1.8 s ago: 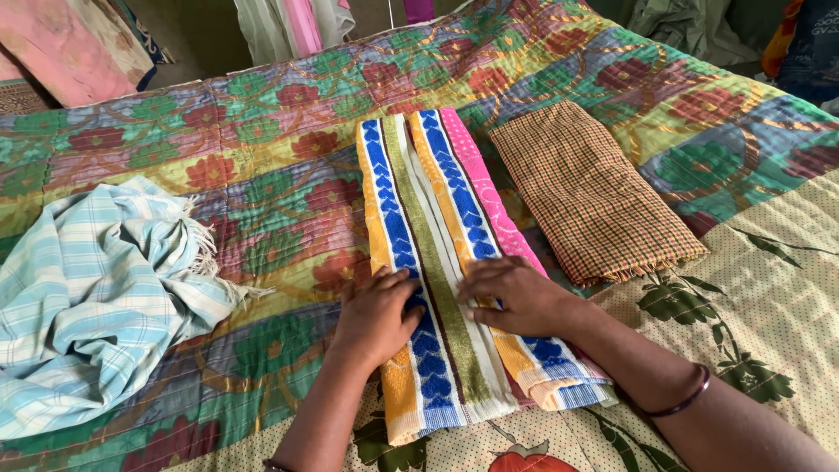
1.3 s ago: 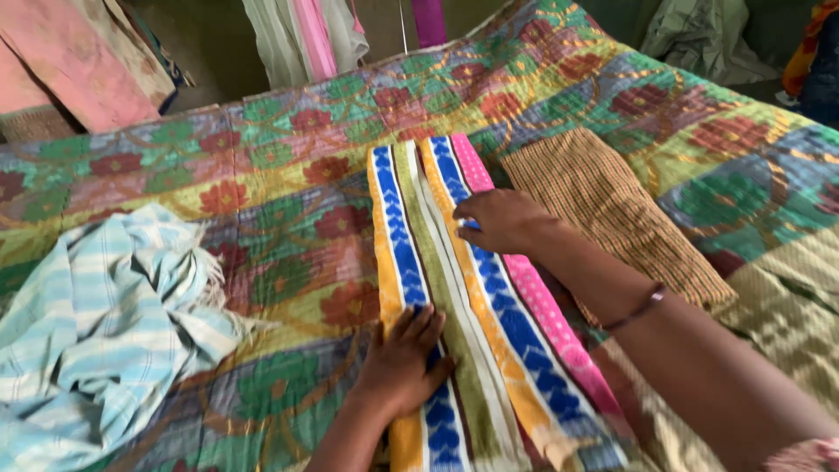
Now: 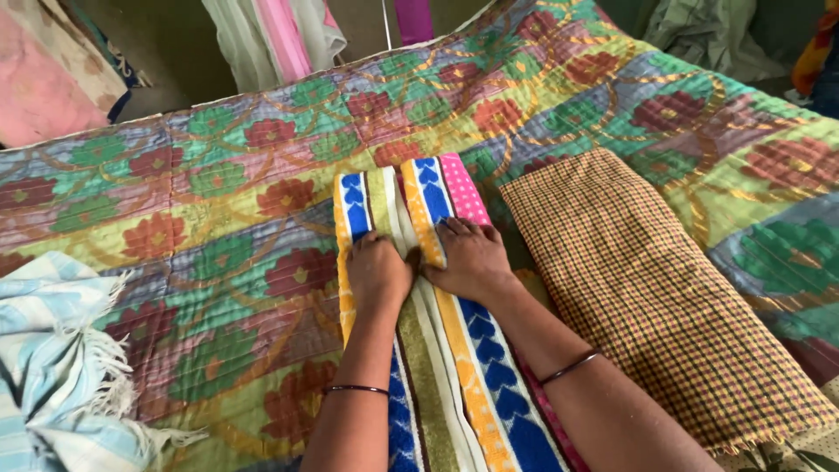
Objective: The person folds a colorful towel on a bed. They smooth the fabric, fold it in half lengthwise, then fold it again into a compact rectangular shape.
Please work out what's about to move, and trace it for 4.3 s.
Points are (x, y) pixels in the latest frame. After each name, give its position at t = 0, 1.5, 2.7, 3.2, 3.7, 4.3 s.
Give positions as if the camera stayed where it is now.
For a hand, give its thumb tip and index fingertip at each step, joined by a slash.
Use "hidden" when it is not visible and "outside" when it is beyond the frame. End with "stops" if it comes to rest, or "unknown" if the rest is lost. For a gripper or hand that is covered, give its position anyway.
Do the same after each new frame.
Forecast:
colorful striped towel: (439, 321) (444, 327) (449, 327) (429, 321) (401, 328) (394, 325)
left hand: (409, 250)/(387, 246) (428, 224)/(426, 208) (460, 256)/(439, 222) (357, 210)/(375, 219) (349, 239)/(349, 234) (347, 242)/(336, 238)
right hand: (426, 268)/(441, 223) (432, 253)/(434, 223) (485, 221)/(491, 213) (418, 235)/(410, 216) (367, 291)/(364, 259) (383, 331)/(358, 291)

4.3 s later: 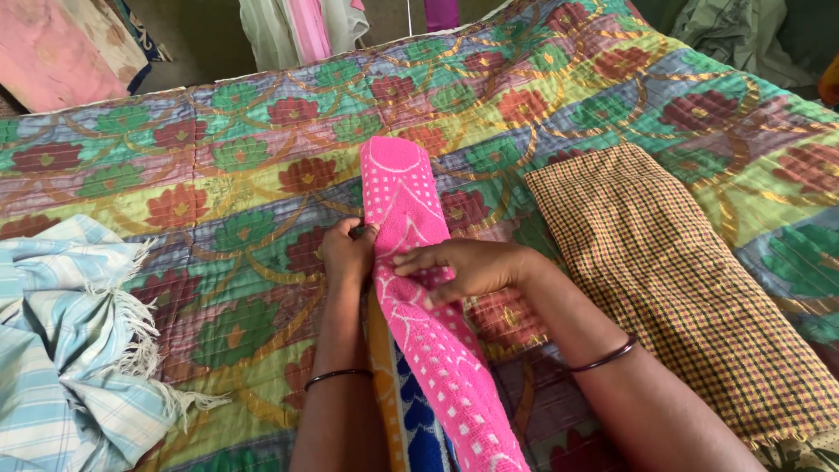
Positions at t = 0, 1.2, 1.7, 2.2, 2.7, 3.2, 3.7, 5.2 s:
colorful striped towel: (419, 308) (419, 313) (417, 311) (421, 319) (417, 346) (411, 371) (404, 379) (401, 380)
left hand: (374, 227)/(363, 224) (424, 353)/(390, 263) (421, 348)/(390, 262) (400, 321)/(380, 267) (382, 352)/(365, 325) (384, 384)/(374, 325) (380, 377)/(362, 319) (384, 398)/(385, 367)
right hand: (415, 309)/(388, 272) (409, 257)/(391, 230) (370, 228)/(386, 189) (399, 287)/(402, 243) (402, 377)/(403, 339) outside/(411, 401) outside outside

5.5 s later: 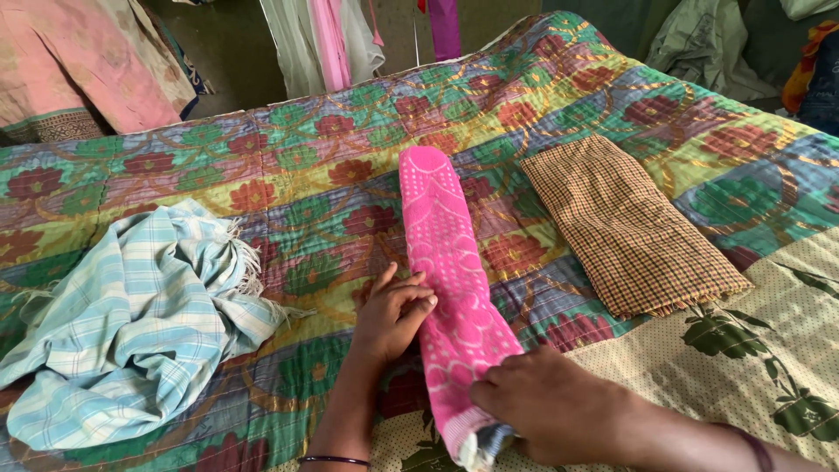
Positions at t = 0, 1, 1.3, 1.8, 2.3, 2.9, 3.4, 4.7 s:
colorful striped towel: (450, 291) (444, 228) (442, 252) (440, 256) (449, 244) (471, 294) (419, 253) (442, 244)
left hand: (433, 300)/(430, 293) (433, 290)/(427, 278) (428, 282)/(429, 305) (426, 279)/(416, 319) (410, 274)/(411, 278) (404, 254)/(398, 219) (387, 252)/(353, 228) (401, 220)/(372, 188)
right hand: (520, 428)/(483, 393) (440, 154)/(431, 128) (425, 176)/(422, 158) (454, 204)/(458, 221) (465, 214)/(463, 198) (521, 276)/(520, 270) (480, 312)/(463, 289) (527, 232)/(506, 221)

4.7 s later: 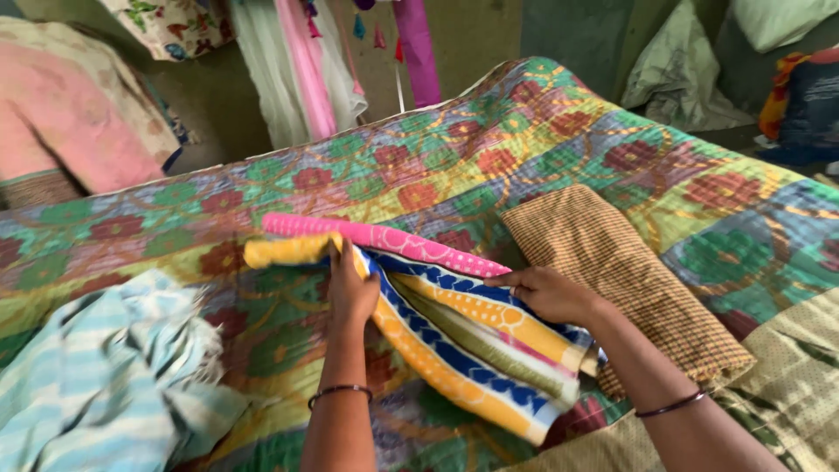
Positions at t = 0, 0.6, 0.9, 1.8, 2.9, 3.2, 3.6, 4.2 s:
colorful striped towel: (419, 302) (442, 284) (436, 302) (451, 302) (431, 312) (423, 318) (415, 311) (421, 301)
left hand: (376, 274)/(344, 238) (411, 312)/(373, 265) (351, 317)/(321, 273) (472, 406)/(449, 398) (315, 406)/(285, 404) (467, 427)/(447, 373) (462, 300)/(444, 284) (470, 228)/(455, 209)
right hand: (512, 291)/(489, 277) (509, 309)/(496, 284) (529, 326)/(515, 312) (561, 293)/(555, 266) (531, 333)/(539, 308) (538, 304)/(535, 295) (493, 319)/(485, 298) (509, 332)/(493, 318)

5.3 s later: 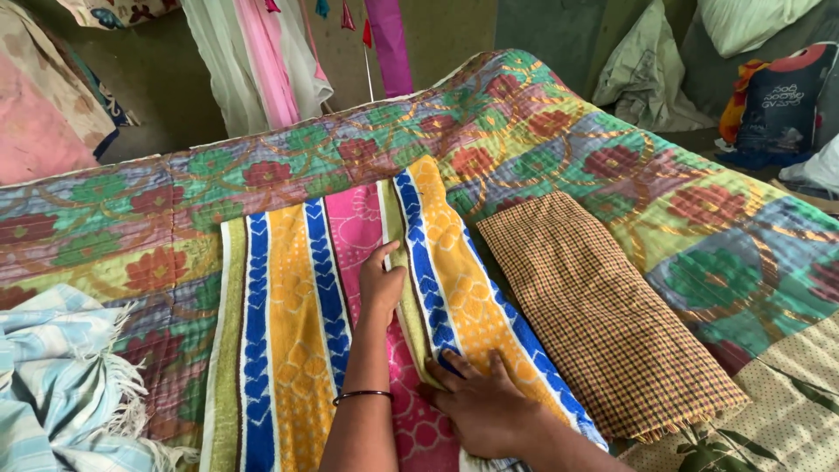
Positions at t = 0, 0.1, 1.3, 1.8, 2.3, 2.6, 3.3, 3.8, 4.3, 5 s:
colorful striped towel: (378, 328) (377, 328) (380, 339) (375, 332) (371, 333) (370, 348) (366, 346) (366, 348) (419, 335) (454, 317)
left hand: (402, 272)/(398, 245) (407, 265)/(400, 244) (442, 308)/(428, 275) (442, 309)/(429, 275) (434, 308)/(428, 277) (355, 316)/(346, 302) (249, 396)/(217, 340) (208, 374)/(244, 362) (421, 287)/(408, 280) (504, 329)/(488, 296)
right hand: (441, 434)/(412, 385) (453, 438)/(418, 387) (455, 428)/(458, 416) (486, 446)/(464, 421) (425, 408)/(426, 352) (418, 433)/(419, 373) (358, 420)/(362, 379) outside (445, 393)/(458, 369) (491, 287)/(489, 271)

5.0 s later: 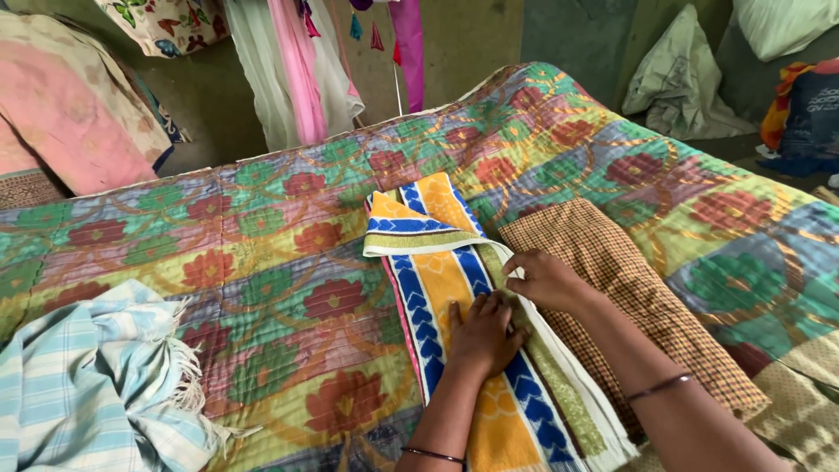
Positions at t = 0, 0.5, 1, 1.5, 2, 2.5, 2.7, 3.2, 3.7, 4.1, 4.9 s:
colorful striped towel: (472, 315) (467, 324) (436, 356) (414, 339) (424, 329) (430, 336) (429, 336) (424, 351) (432, 364) stops
left hand: (520, 327)/(506, 295) (430, 307)/(392, 266) (419, 371)/(414, 332) (508, 394)/(492, 342) (514, 396)/(495, 342) (517, 402)/(504, 348) (511, 396)/(500, 343) (438, 408)/(420, 360) outside/(499, 428) outside/(505, 455) (533, 459)/(498, 433)
right hand: (508, 287)/(506, 272) (493, 304)/(485, 265) (466, 334)/(464, 316) (398, 297)/(388, 269) (454, 227)/(462, 207) (466, 258)/(468, 234) (495, 282)/(494, 254) (516, 413)/(508, 369) (528, 428)/(504, 384) (538, 408)/(515, 360) (553, 407)/(554, 381)

